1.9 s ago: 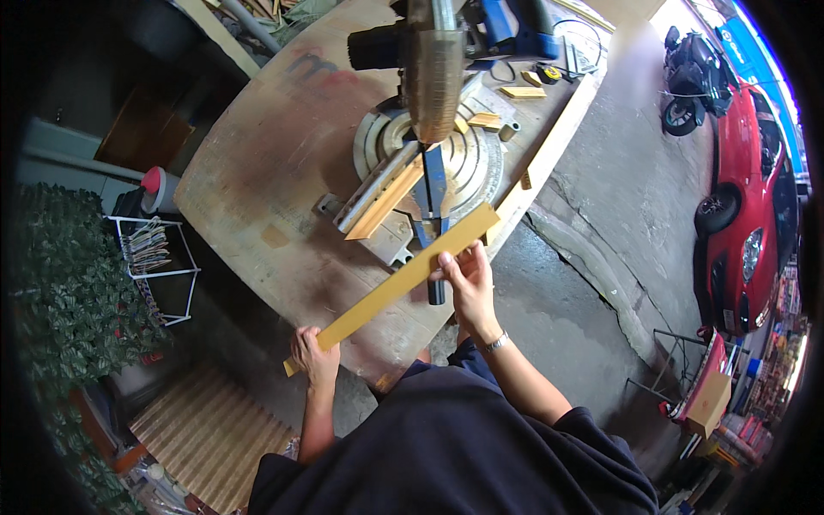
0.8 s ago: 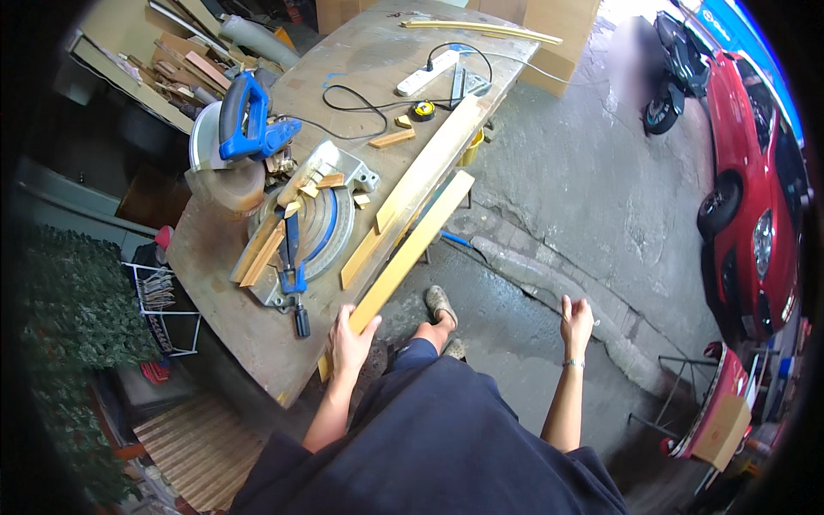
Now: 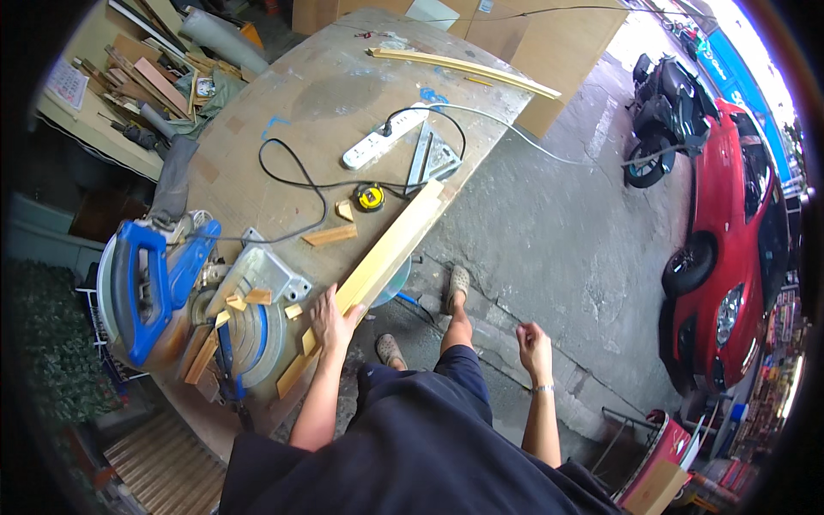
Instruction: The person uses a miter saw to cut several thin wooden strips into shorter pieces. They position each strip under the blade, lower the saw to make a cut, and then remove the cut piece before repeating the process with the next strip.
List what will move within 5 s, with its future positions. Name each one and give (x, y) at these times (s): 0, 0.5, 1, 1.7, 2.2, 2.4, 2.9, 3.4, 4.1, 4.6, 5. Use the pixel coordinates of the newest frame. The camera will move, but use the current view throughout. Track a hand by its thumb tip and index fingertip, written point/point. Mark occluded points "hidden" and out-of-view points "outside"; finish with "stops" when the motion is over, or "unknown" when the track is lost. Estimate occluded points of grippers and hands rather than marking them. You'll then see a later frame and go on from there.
long thin yellow wooden strip: (466, 67) (454, 71) (435, 64) (324, 408) (269, 487) (245, 471) (200, 425) (192, 391) (187, 390) (190, 379) (189, 379)
left hand: (358, 305)/(334, 285) (372, 379)/(372, 389) (462, 422)/(467, 425) (387, 412)/(363, 413) (294, 487)/(280, 481) (255, 494)/(243, 489) (199, 444)/(190, 435) (190, 405)/(182, 394) (190, 402)/(184, 390) (190, 392)/(183, 379) (190, 388)/(186, 386)
right hand: (520, 326)/(523, 327) (498, 90)/(502, 78) (493, 81)/(491, 74) (392, 318)/(376, 308) (274, 424)/(270, 418) (263, 340)/(260, 332) (248, 315)/(240, 309) (258, 335)/(254, 320) (211, 372)/(210, 344) stops

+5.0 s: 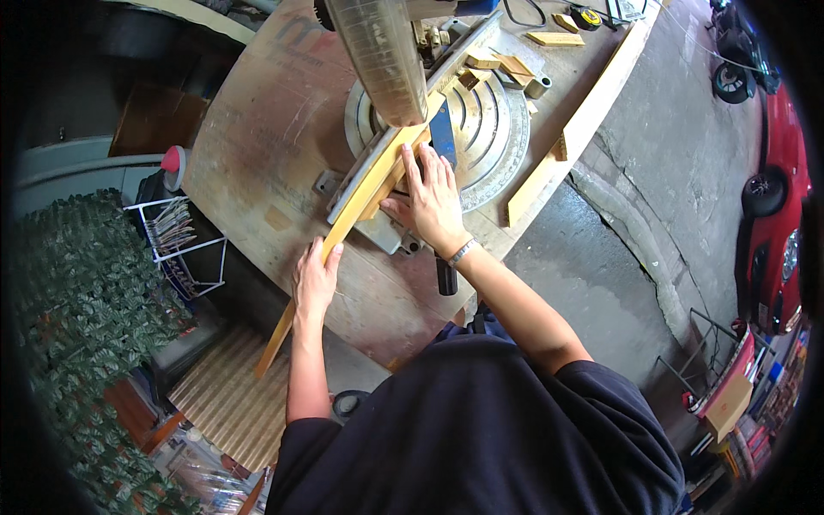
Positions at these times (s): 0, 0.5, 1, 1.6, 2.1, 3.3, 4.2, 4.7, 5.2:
long thin yellow wooden strip: (341, 228) (344, 220) (347, 218) (335, 252) (348, 255) (351, 255) (336, 241) (340, 238) (342, 242)
blue and silver miter saw: (386, 32) (386, 32) (386, 32) (386, 32) outside (510, 35) (451, 29) (451, 29) (469, 3)
left hand: (339, 245)/(325, 247) (336, 250)/(316, 247) (346, 240)/(321, 220) (391, 192)/(396, 151) (415, 170)/(409, 137) (410, 175)/(413, 141) (388, 178)/(398, 146) (398, 182)/(400, 146) (410, 175)/(407, 140)
right hand: (386, 203)/(406, 146) (389, 198)/(405, 145) (389, 196)/(402, 145) (587, 97)/(580, 87) unknown

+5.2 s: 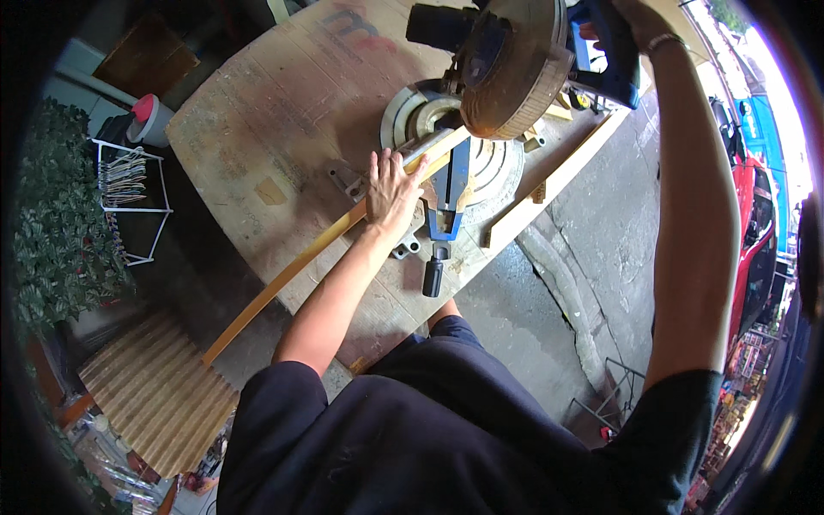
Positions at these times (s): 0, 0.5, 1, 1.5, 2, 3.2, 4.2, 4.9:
long thin yellow wooden strip: (335, 232) (331, 241) (330, 247) (337, 247) (335, 248) (340, 241) (333, 246) (315, 258)
blue and silver miter saw: (515, 64) (512, 92) (513, 117) (508, 128) (501, 129) (491, 132) (488, 141) (474, 140)
left hand: (416, 185)/(427, 154) (412, 186)/(429, 153) (418, 182)/(433, 156) (420, 189)/(434, 159) (421, 186)/(432, 157) (419, 200)/(433, 155) (418, 187)/(434, 158) (427, 173)/(444, 146)
right hand: outside (627, 48)/(604, 55) (644, 102)/(617, 92) (644, 121)/(617, 107) (644, 128)/(615, 111) (638, 140)/(611, 124) (633, 158)/(606, 137) (633, 171)/(608, 146)

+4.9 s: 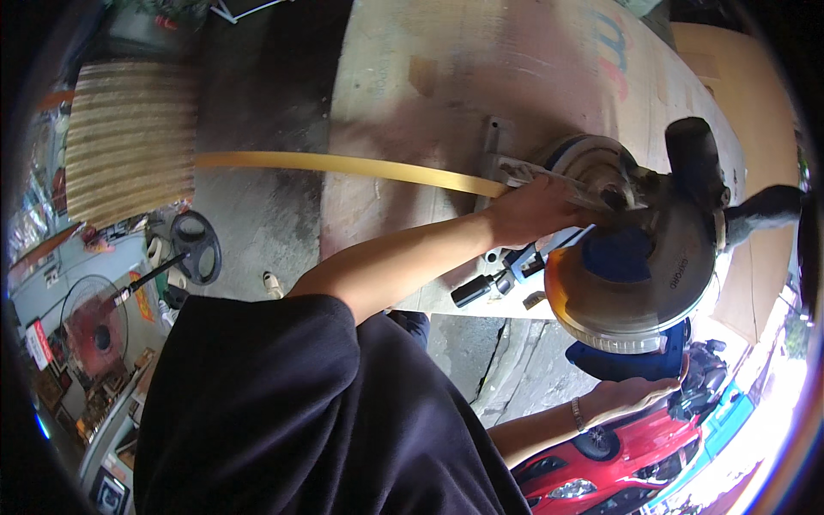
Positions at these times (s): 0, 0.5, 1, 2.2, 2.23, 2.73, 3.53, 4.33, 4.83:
long thin yellow wooden strip: (402, 171) (404, 169) (418, 157) (515, 184) (508, 178) (484, 248) (467, 205) (462, 178) (468, 175)
blue and silver miter saw: (637, 257) (621, 264) (702, 231) (708, 252) stops
left hand: (567, 221)/(599, 219) (550, 223)/(580, 215) (548, 208)/(574, 201) (482, 178)/(508, 149) (463, 170)/(481, 137) (378, 187)/(391, 183) (433, 221)/(450, 191) (451, 183)/(450, 161) (448, 180)/(445, 158)
right hand: (680, 392)/(681, 356) (638, 388)/(645, 352) (767, 284)/(754, 278) (530, 209)/(570, 193) (528, 210)/(569, 192) (546, 295)/(579, 292) (553, 246)/(568, 240) (511, 212)/(563, 214) (501, 205)/(566, 213)

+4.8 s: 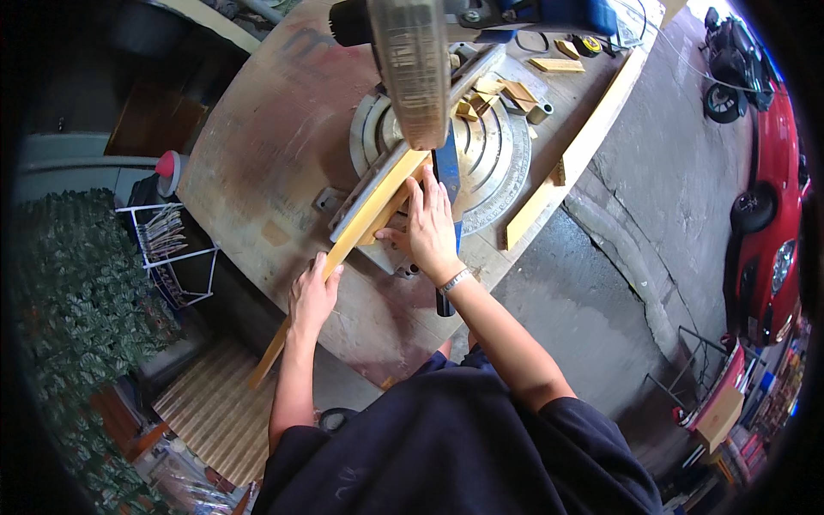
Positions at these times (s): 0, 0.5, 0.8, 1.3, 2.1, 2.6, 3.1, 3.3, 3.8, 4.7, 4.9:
long thin yellow wooden strip: (337, 254) (338, 249) (337, 250) (327, 271) (351, 262) (347, 276) (344, 275) (343, 276) (345, 272) (342, 277) (342, 278)
blue and silver miter saw: (418, 45) (418, 45) (418, 45) (418, 45) (481, 17) (476, 67) (453, 117) (442, 125) (445, 128) (446, 129) (440, 135)
left hand: (339, 267)/(325, 259) (333, 272)/(317, 260) (335, 271)/(320, 260) (391, 230)/(389, 190) (414, 198)/(415, 163) (416, 195)/(414, 172) stops
right hand: (380, 235)/(414, 175) (377, 233)/(398, 165) (378, 233)/(406, 167) (394, 219)/(405, 165) outside outside (652, 34)/(618, 35) (647, 40)/(608, 47) (642, 48)/(611, 35) (661, 69)/(630, 66) (655, 71)/(629, 73)

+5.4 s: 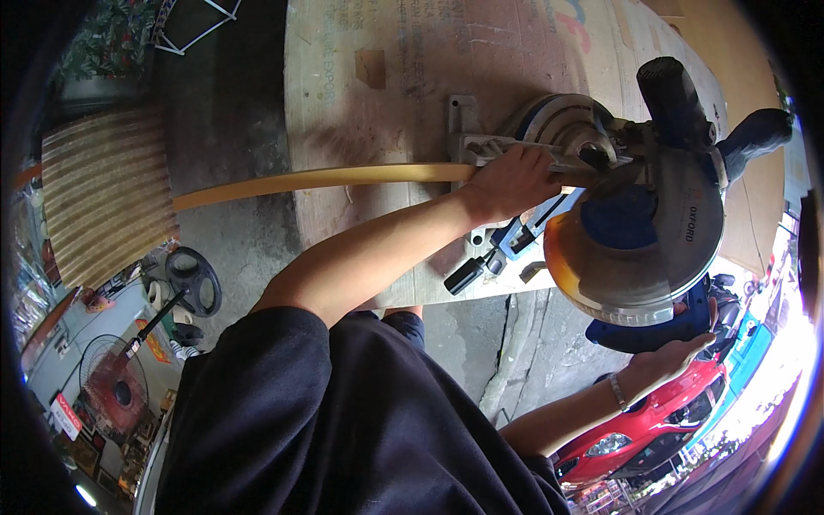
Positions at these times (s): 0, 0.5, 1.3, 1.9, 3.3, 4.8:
long thin yellow wooden strip: (390, 173) (390, 172) (384, 171) (391, 168) (418, 198) (523, 302)
blue and silver miter saw: (637, 225) (635, 226) (625, 225) (620, 233) (717, 194) (717, 194)
left hand: (539, 190)/(549, 178) (540, 191)/(553, 181) (541, 190)/(556, 178) (531, 194)/(554, 179) (359, 201)/(349, 179) (507, 319)/(504, 299)
right hand: (717, 339)/(709, 307) (702, 346)/(692, 320) (689, 349)/(688, 310) (656, 347)/(659, 309) (507, 235)/(551, 226) (613, 319)/(609, 315)

